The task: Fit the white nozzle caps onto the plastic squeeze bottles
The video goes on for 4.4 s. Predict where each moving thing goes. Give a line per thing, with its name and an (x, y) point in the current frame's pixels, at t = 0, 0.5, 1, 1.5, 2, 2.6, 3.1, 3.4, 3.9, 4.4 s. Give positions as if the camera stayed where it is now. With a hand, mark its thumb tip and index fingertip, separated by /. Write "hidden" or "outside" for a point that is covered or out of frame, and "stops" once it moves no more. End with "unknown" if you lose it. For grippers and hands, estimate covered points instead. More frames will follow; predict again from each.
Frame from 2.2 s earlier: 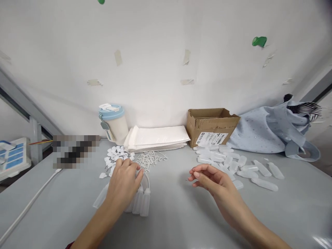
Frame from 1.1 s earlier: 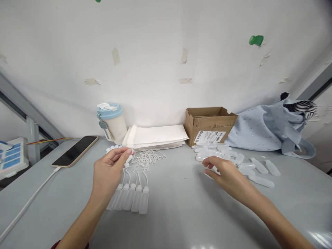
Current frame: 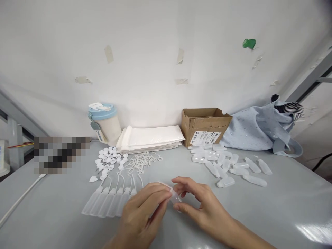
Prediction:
translucent squeeze bottle: (176, 198) (177, 201) (179, 204) (180, 207) (179, 199) (175, 203) (171, 205) (152, 199) (147, 204) (148, 205)
white nozzle cap: (171, 190) (173, 191) (175, 189) (176, 194) (177, 185) (175, 189) (171, 189) (153, 184) (150, 190) (150, 190)
left hand: (165, 196)/(175, 196) (161, 201)/(171, 197) (166, 202)/(176, 198) (166, 204)/(179, 200) (165, 207)/(175, 200) (170, 205)/(174, 191) (170, 205)/(174, 191) (149, 205)/(156, 191) (141, 211)/(152, 198) (141, 212)/(151, 200)
right hand: (175, 205)/(170, 183) (175, 206)/(171, 193) (175, 201)/(174, 190) (174, 205)/(169, 191) (176, 196)/(175, 187) (175, 200)/(176, 193) (171, 208)/(170, 195) (174, 201)/(170, 188) (180, 183)/(178, 180) (183, 179)/(179, 177)

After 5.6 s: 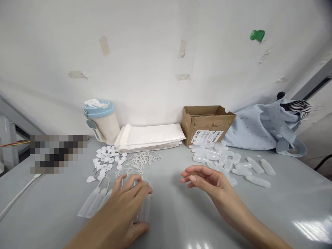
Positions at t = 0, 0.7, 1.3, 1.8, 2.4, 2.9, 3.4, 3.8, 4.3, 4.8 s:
translucent squeeze bottle: (200, 159) (200, 159) (200, 159) (200, 159) (195, 169) (177, 192) (173, 195) (173, 203) (176, 202) (177, 205)
white nozzle cap: hidden hidden hidden (126, 153) (146, 170) (156, 182) (164, 189) (169, 190) (175, 189) (175, 189)
left hand: (141, 221)/(151, 201) (127, 173)/(131, 174) (119, 178)/(132, 174) (114, 166)/(126, 153) (142, 178)/(149, 175) (155, 186)/(157, 186) (157, 193)/(165, 193) (160, 198)/(171, 197) (162, 205)/(179, 197) (163, 204)/(175, 190)
right hand: (190, 174)/(185, 173) (209, 169)/(203, 172) (222, 173)/(221, 181) (214, 162)/(206, 165) (197, 171)/(189, 166) (186, 197)/(188, 202) (178, 201)/(182, 204) (175, 212)/(168, 183) (173, 209)/(172, 190) (170, 211)/(174, 196)

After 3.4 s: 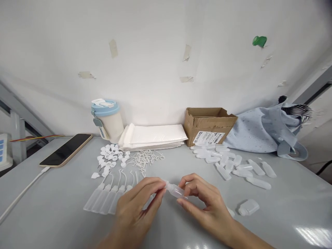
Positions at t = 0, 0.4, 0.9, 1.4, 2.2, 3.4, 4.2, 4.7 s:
translucent squeeze bottle: (176, 191) (176, 199) (179, 197) (180, 200) (175, 204) (157, 206) stops
translucent squeeze bottle: (230, 212) (230, 212) (230, 212) (230, 212) (230, 212) (230, 212) (230, 212) (222, 204)
white nozzle cap: (167, 185) (172, 187) (177, 186) (178, 186) (173, 190) (158, 192) stops
left hand: (161, 189)/(168, 189) (163, 193)/(173, 193) (165, 201)/(182, 193) (166, 200)/(178, 187) (169, 206)/(176, 188) (152, 216)/(160, 202) (152, 216)/(158, 198) (148, 186)/(150, 172)
right hand: (181, 197)/(184, 201) (177, 208)/(170, 180) (176, 205)/(175, 186) (173, 206)/(177, 193) (169, 208)/(172, 195) (167, 243)/(158, 202) (171, 233)/(161, 199) (186, 205)/(180, 189)

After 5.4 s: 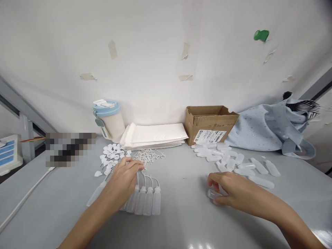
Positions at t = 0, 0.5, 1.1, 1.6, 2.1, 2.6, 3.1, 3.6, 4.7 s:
translucent squeeze bottle: (214, 194) (212, 192) (208, 179) (197, 172) (178, 183) (180, 180) (179, 185) (179, 193) (178, 199)
white nozzle cap: hidden hidden (143, 156) (143, 160) (170, 177) (172, 174) (176, 176) (178, 181) (177, 185)
left hand: (133, 172)/(146, 171) (136, 173)/(148, 170) (137, 167)/(147, 156) (142, 164)/(147, 154) (162, 191)/(171, 173) (160, 197)/(172, 176) (161, 205)/(177, 188) (161, 211)/(181, 197) (178, 208)/(176, 186)
right hand: (221, 198)/(217, 194) (215, 194)/(214, 195) (209, 183)/(200, 176) (201, 176)/(199, 174) (182, 188)/(191, 193) (183, 184)/(192, 190) (179, 192)/(181, 176) (174, 205)/(174, 180) (172, 207)/(179, 190)

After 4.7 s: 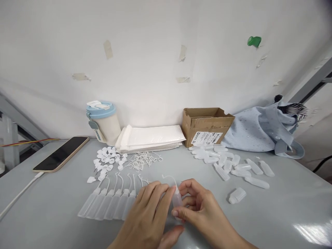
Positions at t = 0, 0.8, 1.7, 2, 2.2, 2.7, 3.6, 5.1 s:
translucent squeeze bottle: (177, 205) (164, 208) (163, 207) (161, 208) (162, 206) (162, 207) (162, 207) hidden
translucent squeeze bottle: (237, 196) (237, 196) (237, 196) (237, 196) (237, 196) (237, 196) (234, 187) (181, 211)
white nozzle cap: (176, 190) (164, 194) (161, 192) stops
white nozzle cap: hidden hidden hidden hidden hidden hidden (134, 163) (173, 199)
left hand: (177, 215)/(175, 190) (162, 220)/(166, 196) (160, 224)/(162, 192) (161, 226)/(162, 190) (161, 225)/(162, 189) (140, 173)/(144, 171) (137, 166)/(136, 166) (164, 204)/(173, 205)
right hand: (170, 214)/(177, 195) (170, 233)/(164, 203) (170, 239)/(162, 201) (171, 237)/(161, 203) (171, 234)/(160, 202) (179, 209)/(173, 190) (237, 192)/(227, 190) (183, 226)/(171, 197)

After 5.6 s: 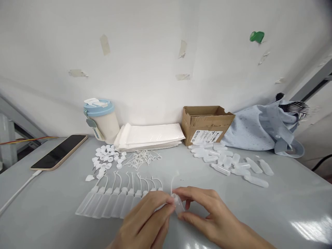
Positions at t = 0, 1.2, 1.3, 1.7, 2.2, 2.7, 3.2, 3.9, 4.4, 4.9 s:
translucent squeeze bottle: (178, 205) (181, 214) (181, 216) (177, 208) (176, 205) (173, 209) (167, 202) stops
white nozzle cap: (174, 197) (180, 193) (179, 195) (175, 190) (174, 189) (171, 193) (167, 188) stops
left hand: (162, 211)/(176, 210) (180, 228)/(178, 193) (179, 225)/(177, 196) (171, 207)/(178, 194) (170, 209)/(176, 195) (166, 212)/(173, 193) (164, 208)/(169, 194) (165, 211)/(170, 193) (147, 180)/(149, 167) (136, 168)/(142, 160)
right hand: (179, 216)/(170, 195) (185, 217)/(169, 203) (186, 218)/(169, 207) (173, 206)/(171, 191) (172, 205)/(171, 195) (173, 204)/(166, 200) (175, 207)/(168, 195) (175, 210)/(167, 196) (182, 193)/(177, 184) (225, 166)/(217, 160)

